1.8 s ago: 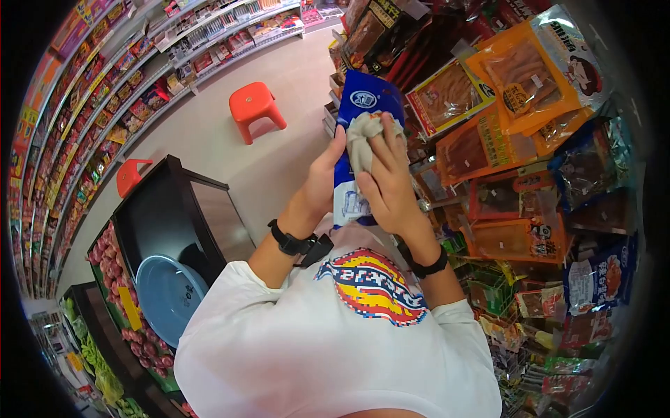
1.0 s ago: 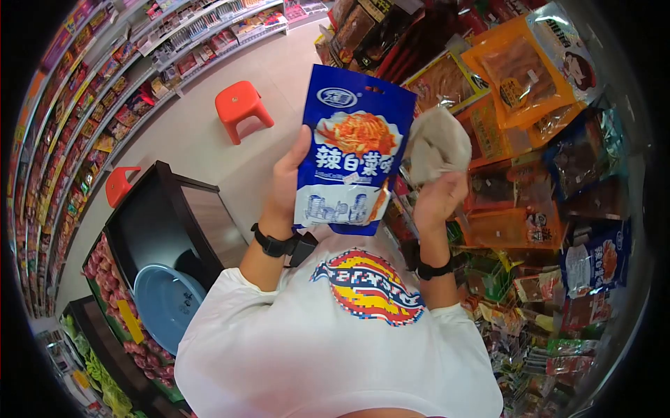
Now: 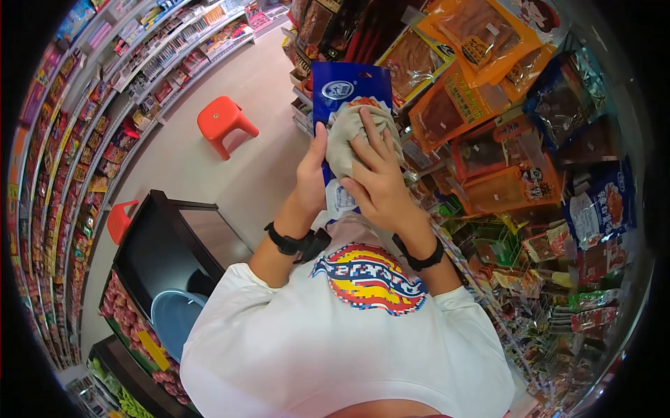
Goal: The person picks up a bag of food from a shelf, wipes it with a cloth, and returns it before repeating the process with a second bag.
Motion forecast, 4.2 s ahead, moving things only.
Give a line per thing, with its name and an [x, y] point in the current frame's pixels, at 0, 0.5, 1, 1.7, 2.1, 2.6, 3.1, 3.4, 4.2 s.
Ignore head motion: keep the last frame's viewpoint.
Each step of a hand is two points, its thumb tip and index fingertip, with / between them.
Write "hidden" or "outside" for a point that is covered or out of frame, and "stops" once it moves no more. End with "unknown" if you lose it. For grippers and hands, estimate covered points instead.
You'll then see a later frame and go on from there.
blue snack bag: [354, 136] [343, 129] [343, 129] [374, 131] [409, 141] [479, 203] [494, 249] [500, 256] [525, 305]
pale gray cloth: [359, 141] [383, 184] [398, 179] [417, 196] [451, 206] [495, 254] [522, 261] [508, 269] [526, 304]
left hand: [313, 120]/[354, 113] [298, 109]/[341, 95] [295, 109]/[335, 91] [341, 116]/[369, 102] [376, 127]/[389, 111] [470, 201]/[473, 180] [484, 256]/[477, 236] [492, 250]/[498, 233] [530, 303]/[531, 277]
right hand: [351, 180]/[351, 153] [375, 216]/[377, 199] [400, 194]/[396, 177] [412, 209]/[415, 196] [442, 222]/[444, 212] [485, 269]/[500, 251] [518, 264]/[513, 255] [522, 265]/[515, 258] [518, 316]/[526, 296]

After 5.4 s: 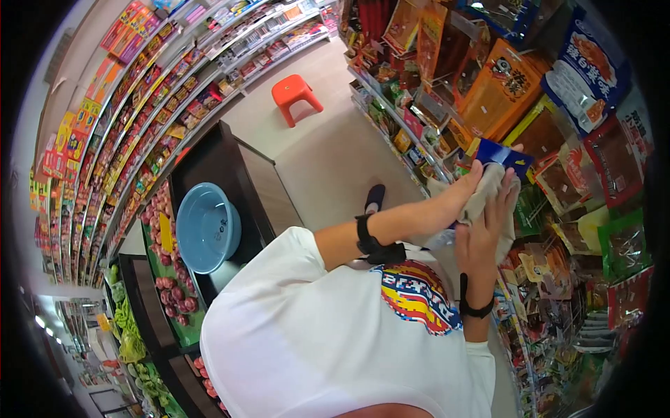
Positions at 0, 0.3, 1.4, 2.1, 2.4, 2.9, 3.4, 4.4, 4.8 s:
blue snack bag: [484, 188] [448, 148] [453, 155] [529, 118] [567, 81] [574, 85] [581, 84] [583, 73] [583, 73]
pale gray cloth: [492, 204] [445, 213] [483, 202] [525, 232] [527, 237] [533, 237] [523, 205] [448, 110] [337, 55]
left hand: [475, 151]/[508, 155] [401, 98]/[453, 85] [419, 119]/[453, 114] [534, 107]/[541, 109] [564, 50]/[575, 66] [568, 50]/[579, 64] [572, 44]/[583, 62] [403, 93]/[415, 89] [317, 69]/[320, 63]
right hand: [466, 223]/[484, 188] [412, 235]/[421, 213] [470, 219]/[485, 207] [525, 240]/[538, 227] [537, 247]/[543, 242] [540, 230]/[545, 228] [537, 214]/[541, 212] [452, 108]/[456, 111] [346, 47]/[345, 50]

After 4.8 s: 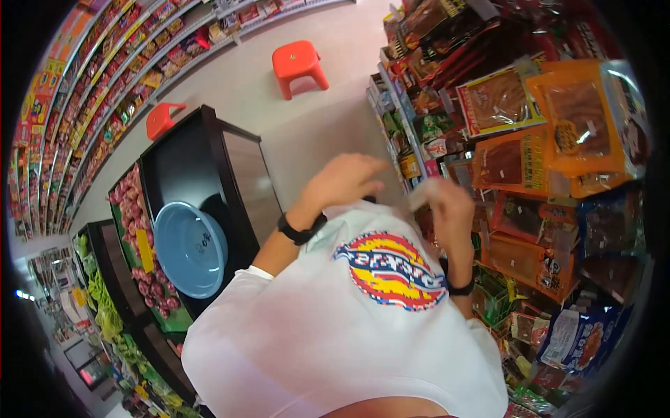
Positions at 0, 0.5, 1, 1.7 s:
pale gray cloth: [421, 196] [324, 79] outside outside
left hand: [379, 184]/[384, 164] [255, 85]/[257, 83] [202, 30]/[204, 30] outside
right hand: [439, 197]/[435, 194] [344, 77]/[338, 84] [313, 15]/[314, 17] outside

